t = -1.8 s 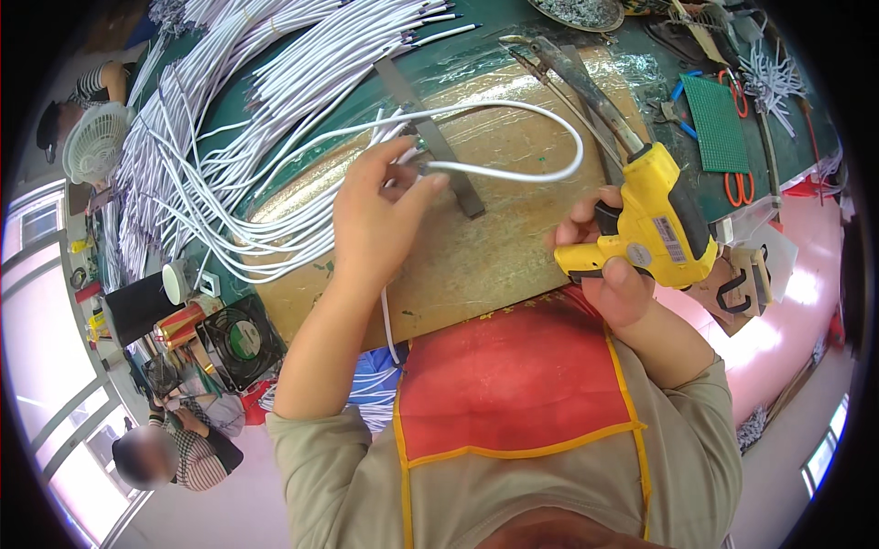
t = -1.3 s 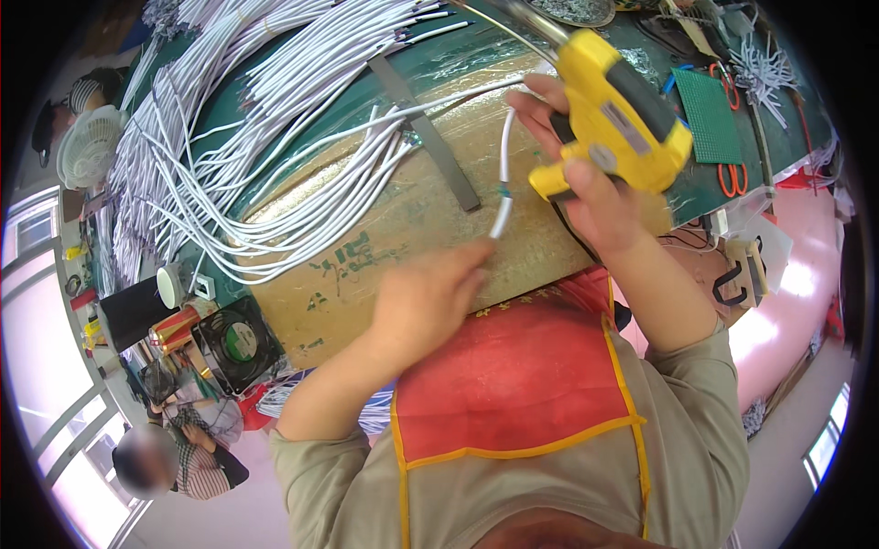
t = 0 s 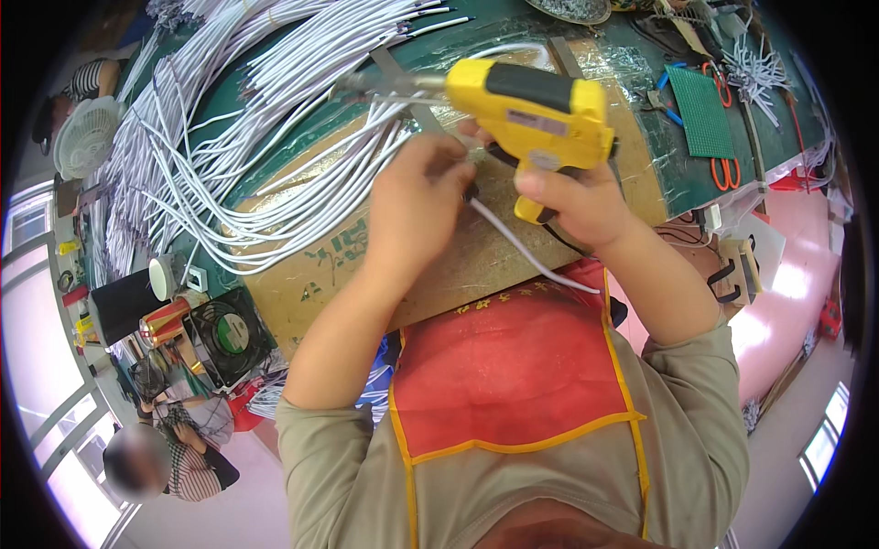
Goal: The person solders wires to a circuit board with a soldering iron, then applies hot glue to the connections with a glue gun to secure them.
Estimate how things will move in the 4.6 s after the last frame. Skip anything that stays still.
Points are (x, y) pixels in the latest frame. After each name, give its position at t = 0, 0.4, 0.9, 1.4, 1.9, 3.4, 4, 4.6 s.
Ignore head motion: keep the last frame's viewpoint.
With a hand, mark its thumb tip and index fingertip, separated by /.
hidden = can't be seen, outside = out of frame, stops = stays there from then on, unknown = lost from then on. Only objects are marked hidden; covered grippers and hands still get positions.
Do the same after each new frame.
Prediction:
yellow soldering gun: (511, 107) (519, 70) (559, 51) (660, 73) (643, 51) (631, 70) stops
long white cable with small circuit board: (529, 48) (443, 68) (479, 48) (508, 52) (508, 52) (516, 57) (515, 45) (528, 45)
short white cable: hidden hidden hidden hidden hidden (333, 244) (355, 213) (394, 207)
left hand: (465, 172)/(459, 158) (455, 161)/(453, 158) (460, 164)/(447, 157) (371, 22)/(362, 14) (376, 19)/(371, 17) (429, 222)/(430, 200) (458, 202)/(473, 176) (453, 198)/(453, 180)
right hand: (520, 183)/(491, 125) (535, 133)/(482, 94) (573, 122)/(521, 91) (665, 83)/(645, 94) (641, 58)/(627, 76) (460, 143)/(464, 151) (491, 222)/(491, 203) (497, 186)/(492, 176)

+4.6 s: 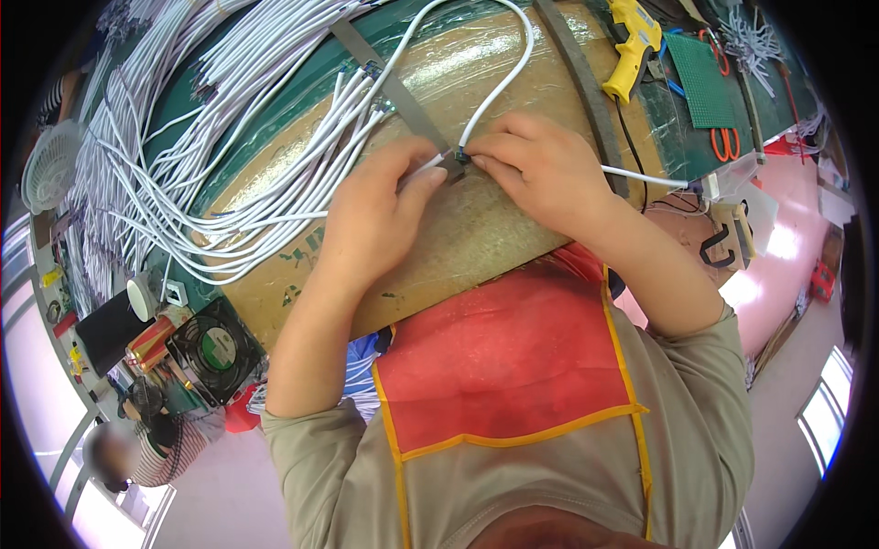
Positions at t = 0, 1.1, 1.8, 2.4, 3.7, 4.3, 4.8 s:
long white cable with small circuit board: (511, 7) (495, 36) (488, 47) (485, 48) (478, 57) (522, 29) (522, 29)
short white cable: (371, 196) (365, 204) (359, 221) (358, 222) (369, 221) (359, 228) (372, 216)
left hand: (437, 181)/(435, 160) (428, 187)/(431, 177) (423, 188)/(419, 181) (422, 186)/(415, 180) (432, 180)/(423, 180) stops
right hand: (485, 164)/(478, 152) (450, 151)/(452, 145) (445, 151)/(453, 146) (443, 153)/(454, 146) (445, 152)/(449, 144) (600, 75)/(605, 73) (625, 51)/(649, 69)

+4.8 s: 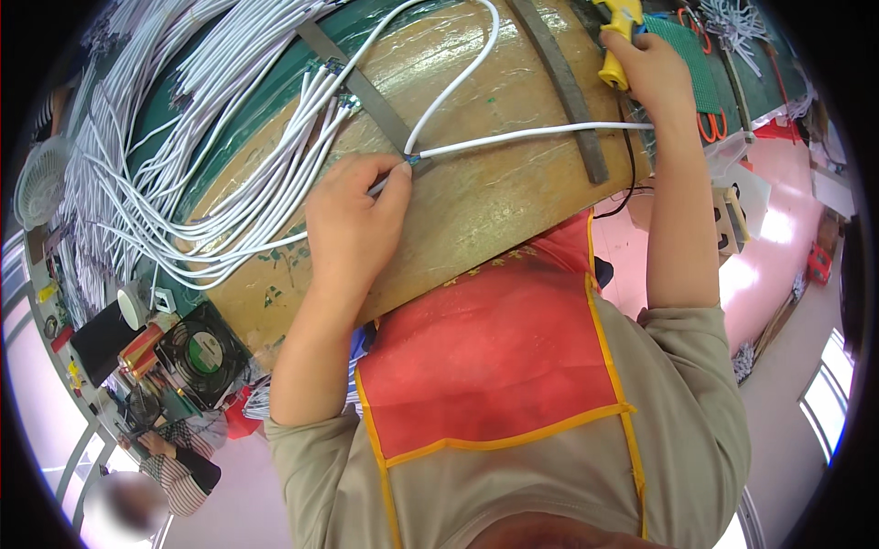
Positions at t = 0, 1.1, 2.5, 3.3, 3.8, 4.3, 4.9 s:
yellow soldering gun: (621, 19) (590, 244) (548, 226) (552, 223) (549, 221) (556, 221) (656, 188)
right hand: (601, 33)/(629, 52) (562, 288)/(560, 269) (532, 271)/(530, 242) (532, 271)/(531, 245) (532, 270)/(532, 245) (536, 272)/(531, 244) (629, 245)/(606, 199)

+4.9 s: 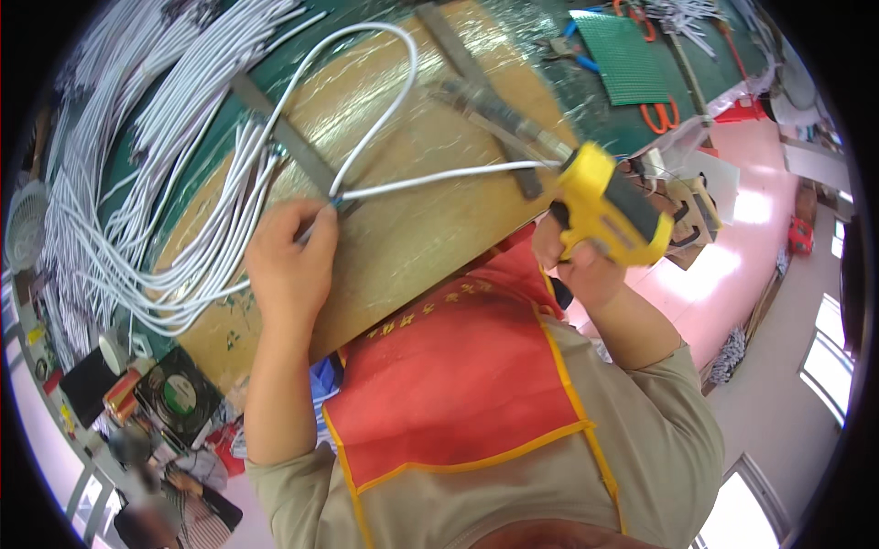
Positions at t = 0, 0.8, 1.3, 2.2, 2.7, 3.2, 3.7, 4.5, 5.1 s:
yellow soldering gun: (596, 192) (558, 2) (541, 6) stops
long white cable with small circuit board: (390, 27) (390, 27) (390, 27) (401, 14) (410, 34) (407, 33) (404, 38) (396, 40) (389, 37)
short white cable: (282, 261) (284, 257) (283, 268) (247, 251) (265, 258) (266, 245) (266, 245) stops
left hand: (326, 213)/(319, 213) (335, 211)/(329, 211) (335, 223)/(329, 223) (304, 213)/(297, 205) (331, 215)/(326, 210) (332, 208)/(329, 201) (330, 203)/(324, 195) stops
right hand: (574, 257)/(545, 212) (565, 9)/(552, 26) (531, 89)/(529, 51) (368, 157)/(380, 145) (368, 193)/(367, 177) (359, 185)/(367, 166) (357, 179)/(370, 168) (361, 173)/(346, 169) (361, 177)/(345, 171)

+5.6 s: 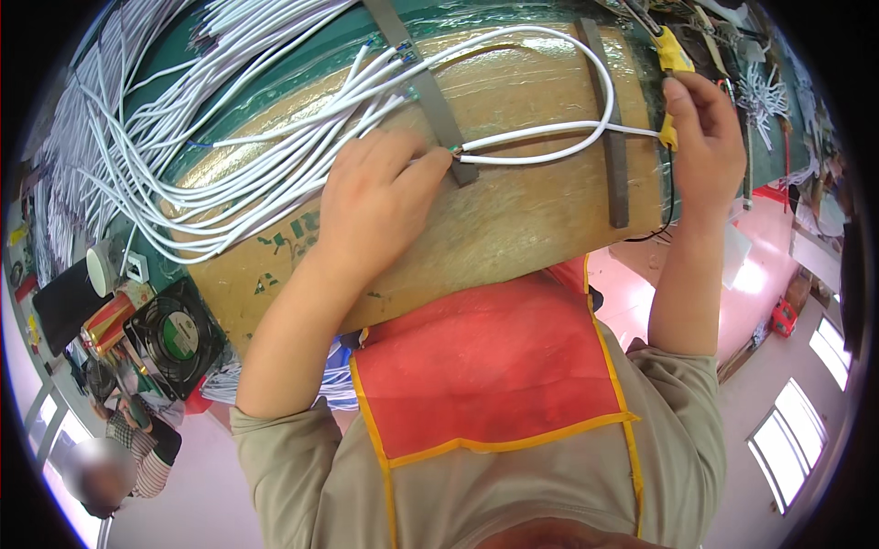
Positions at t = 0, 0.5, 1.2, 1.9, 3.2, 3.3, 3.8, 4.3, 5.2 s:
yellow soldering gun: (674, 62) (671, 66) (642, 248) (591, 257) (589, 252) (589, 252) (590, 251) (595, 255) (595, 256)
right hand: (663, 87)/(664, 74) (659, 93)/(680, 106) (604, 304)/(602, 246) (552, 303)/(553, 289) (554, 302)/(552, 294) (555, 302)/(553, 296) (555, 300)/(552, 291) (559, 303)/(558, 297) (558, 303)/(557, 302)

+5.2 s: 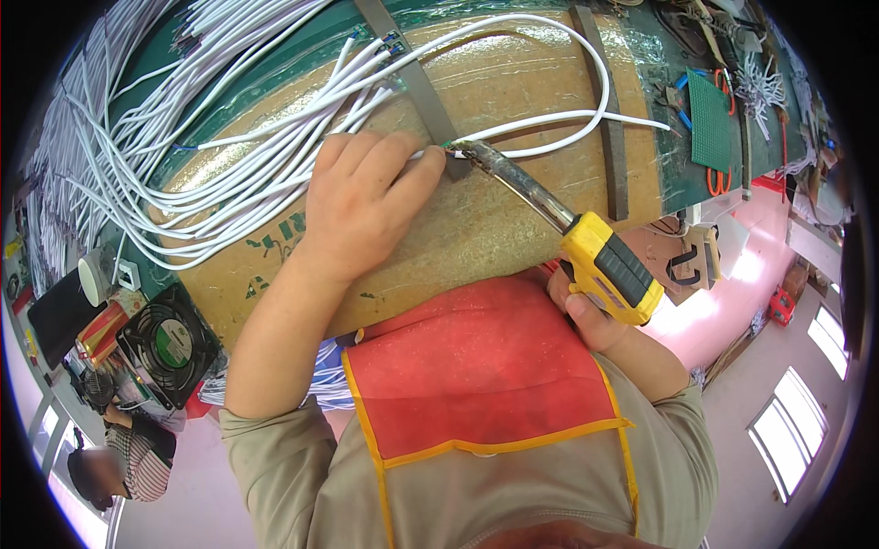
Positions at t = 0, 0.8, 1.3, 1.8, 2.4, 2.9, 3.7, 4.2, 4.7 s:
yellow soldering gun: (596, 250) (637, 216) (639, 179) (672, 167) (645, 120) (616, 105) outside (690, 22) (799, 168)
long white cable with small circuit board: (543, 19) (543, 19) (543, 19) (543, 19) (534, 26) (483, 23) (493, 84) outside hidden
short white cable: (338, 184) (338, 182) (335, 184) (324, 180) (335, 238) (336, 250) (481, 294) (456, 256) hidden
left hand: (419, 178)/(436, 155) (411, 176)/(438, 156) (423, 181)/(430, 156) (406, 165)/(398, 141) (409, 198)/(411, 192) (408, 208)/(414, 204) (428, 147)/(477, 117) (425, 96)/(452, 94) unknown
right hand: (558, 298)/(558, 297) (592, 273)/(583, 198) (604, 241)/(582, 164) (637, 222)/(613, 148) (612, 185)/(582, 92) (575, 168)/(569, 84) (555, 46)/outside (648, 42)/outside (773, 182)/(757, 98)

